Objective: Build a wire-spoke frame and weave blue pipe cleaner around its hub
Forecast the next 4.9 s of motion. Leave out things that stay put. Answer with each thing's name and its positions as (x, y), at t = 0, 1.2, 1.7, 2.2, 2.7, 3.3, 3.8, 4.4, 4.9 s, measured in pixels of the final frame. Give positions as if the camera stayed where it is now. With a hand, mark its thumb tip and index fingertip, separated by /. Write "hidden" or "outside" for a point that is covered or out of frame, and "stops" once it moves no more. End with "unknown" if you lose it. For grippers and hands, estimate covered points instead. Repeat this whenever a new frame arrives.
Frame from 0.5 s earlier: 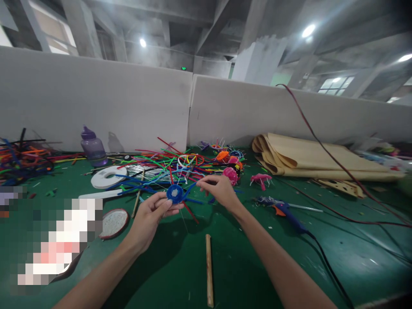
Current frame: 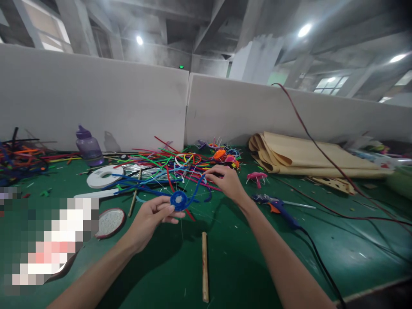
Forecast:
wire-spoke frame woven with blue pipe cleaner: (179, 201) (190, 215) (190, 215) (180, 204) (171, 193) (176, 196) (177, 196) (185, 206) (188, 212)
left hand: (176, 206)/(177, 202) (187, 218)/(190, 218) (186, 219)/(189, 218) (181, 213)/(183, 215) (169, 205)/(170, 201) (177, 208)/(177, 203) (173, 204)/(175, 202) (175, 211)/(182, 211) (179, 216)/(185, 219)
right hand: (206, 174)/(204, 176) (191, 170)/(186, 170) (171, 165)/(162, 169) (132, 210)/(117, 217) (151, 230)/(137, 232) (176, 202)/(178, 208) (184, 198)/(185, 201) (196, 196)/(194, 187) (192, 202)/(190, 205)

